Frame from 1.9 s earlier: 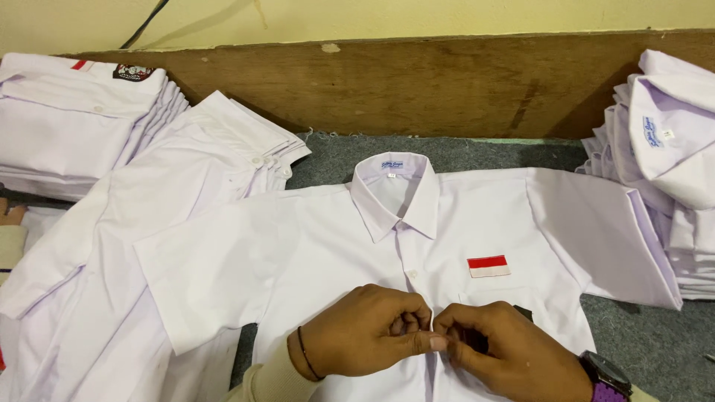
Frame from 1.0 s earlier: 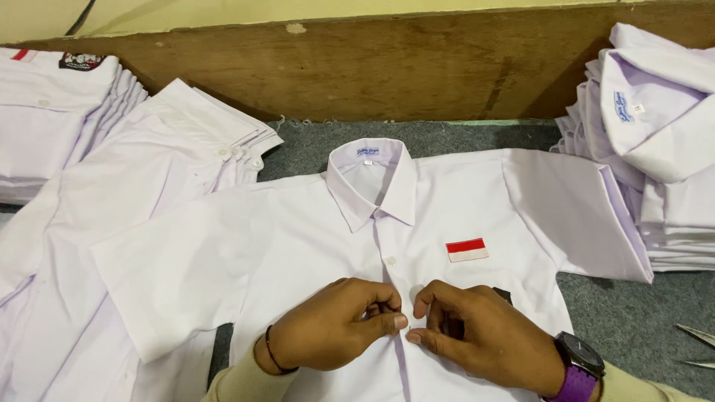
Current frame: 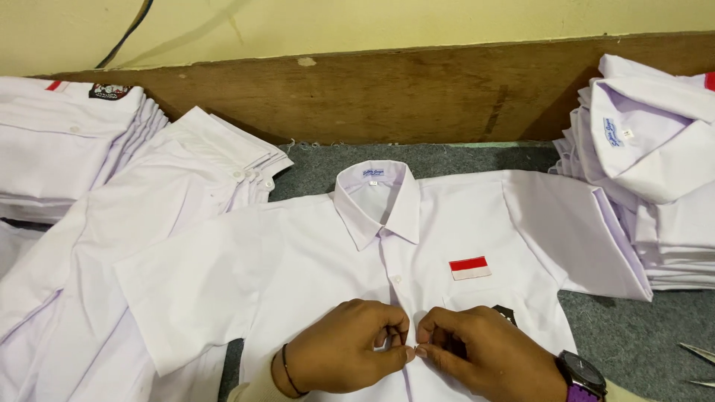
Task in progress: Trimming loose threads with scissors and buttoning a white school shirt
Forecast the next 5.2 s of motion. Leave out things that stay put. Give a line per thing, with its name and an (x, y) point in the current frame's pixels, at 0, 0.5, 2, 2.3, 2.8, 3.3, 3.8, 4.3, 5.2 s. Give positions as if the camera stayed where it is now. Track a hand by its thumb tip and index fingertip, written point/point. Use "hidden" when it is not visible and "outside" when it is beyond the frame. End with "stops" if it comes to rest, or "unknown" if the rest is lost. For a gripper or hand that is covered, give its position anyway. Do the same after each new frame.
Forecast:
left hand: (414, 355)/(397, 352) (409, 349)/(396, 347) (415, 335)/(423, 341) (402, 340)/(418, 332) (410, 356)/(401, 345) (413, 354)/(409, 346) (405, 351)/(406, 351) (417, 355)/(409, 351) (401, 346)/(398, 345)
right hand: (425, 352)/(425, 351) (423, 347)/(430, 349) (427, 359)/(438, 345) (439, 350)/(440, 342) (437, 349)/(437, 345) (434, 344)/(428, 350) (425, 354)/(418, 341) (417, 355)/(421, 341) (415, 363)/(413, 335)

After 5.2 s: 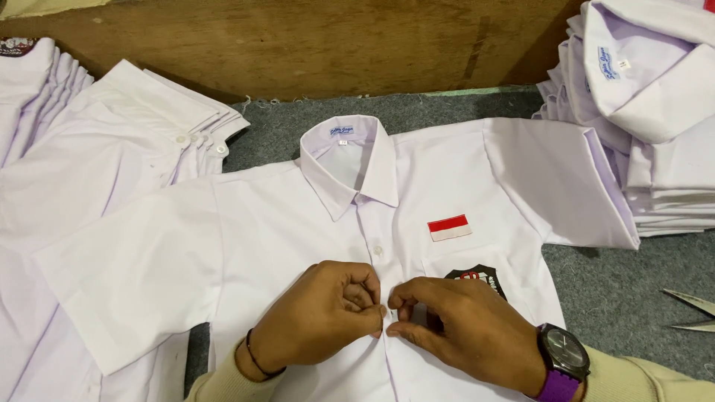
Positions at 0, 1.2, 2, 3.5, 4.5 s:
left hand: (378, 319)/(375, 318) (383, 323)/(383, 307) (391, 331)/(384, 303) (386, 331)/(379, 326) (386, 335)/(385, 328)
right hand: (394, 334)/(392, 305) (399, 332)/(397, 313) (394, 332)/(398, 319) (411, 322)/(421, 326) (414, 328)/(420, 335)

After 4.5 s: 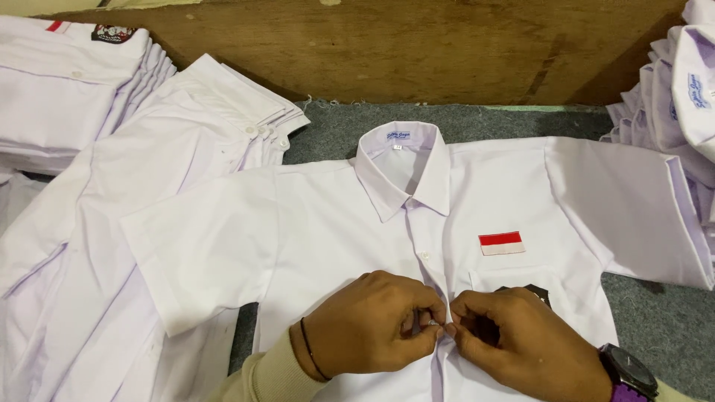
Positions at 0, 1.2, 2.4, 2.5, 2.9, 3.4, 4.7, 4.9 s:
left hand: (435, 338)/(434, 331) (432, 334)/(433, 312) (438, 332)/(432, 311) (437, 331)/(431, 312) (444, 338)/(429, 318) (433, 326)/(427, 309) (428, 332)/(438, 293) (433, 329)/(439, 284)
right hand: (458, 337)/(464, 345) (454, 332)/(451, 336) (456, 339)/(453, 340) (449, 339)/(453, 339) (441, 338)/(450, 330) (443, 341)/(445, 329) (436, 338)/(440, 321) (438, 336)/(440, 318)

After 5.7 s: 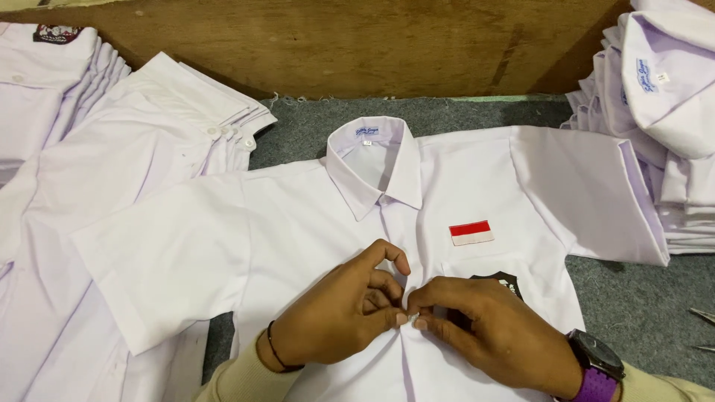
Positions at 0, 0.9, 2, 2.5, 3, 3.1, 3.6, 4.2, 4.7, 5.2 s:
white short-sleeved school shirt: (395, 262) (402, 282) (398, 279) (395, 283) (395, 288) (395, 289) (392, 248) (388, 237) stops
left hand: (407, 319)/(407, 281) (403, 372)/(394, 266) unknown
right hand: (419, 322)/(409, 315) (428, 339)/(413, 272) (359, 180)/(374, 172) (357, 180)/(370, 170) (373, 159)/(373, 151) (413, 129)/(413, 118) (453, 104)/(459, 97) (457, 92)/(461, 83) (390, 102)/(408, 105) (399, 119)/(409, 108)

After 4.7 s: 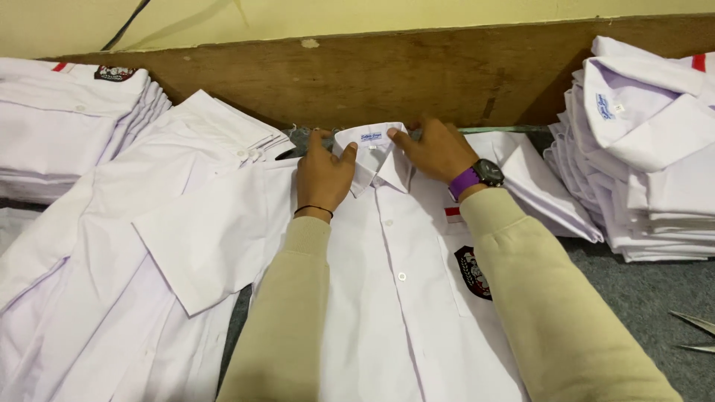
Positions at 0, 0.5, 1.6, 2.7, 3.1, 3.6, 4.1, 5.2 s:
left hand: (353, 147)/(331, 136) (343, 154)/(337, 144) (367, 175)/(374, 177) (378, 190)/(374, 178) (382, 207)/(371, 176) (379, 198)/(368, 162) (349, 145)/(344, 128) (362, 156)/(341, 126)
right hand: (394, 133)/(410, 136) (402, 147)/(410, 139) (389, 181)/(383, 178) (384, 184)/(382, 179) (384, 179)/(380, 174) (383, 180)/(381, 167) (413, 149)/(416, 134) (400, 175)/(388, 151)

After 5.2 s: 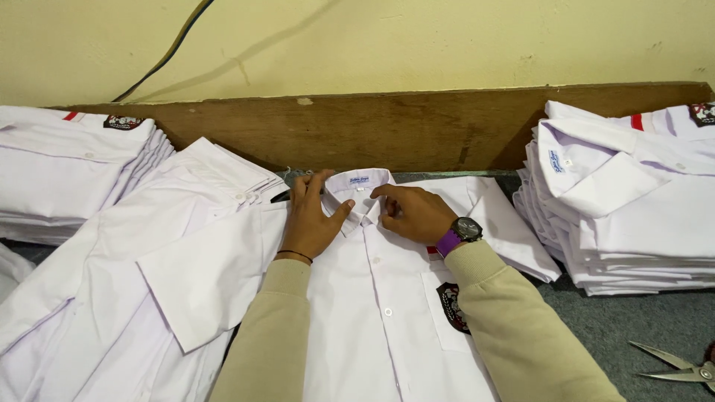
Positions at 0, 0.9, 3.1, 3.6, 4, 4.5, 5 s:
left hand: (350, 200)/(331, 172) (368, 224)/(369, 219) unknown
right hand: (385, 217)/(374, 194) (381, 217)/(374, 208) (371, 225)/(363, 215) (371, 224)/(364, 213) (372, 225)/(363, 211) (387, 208)/(383, 191) (392, 247)/(391, 237)

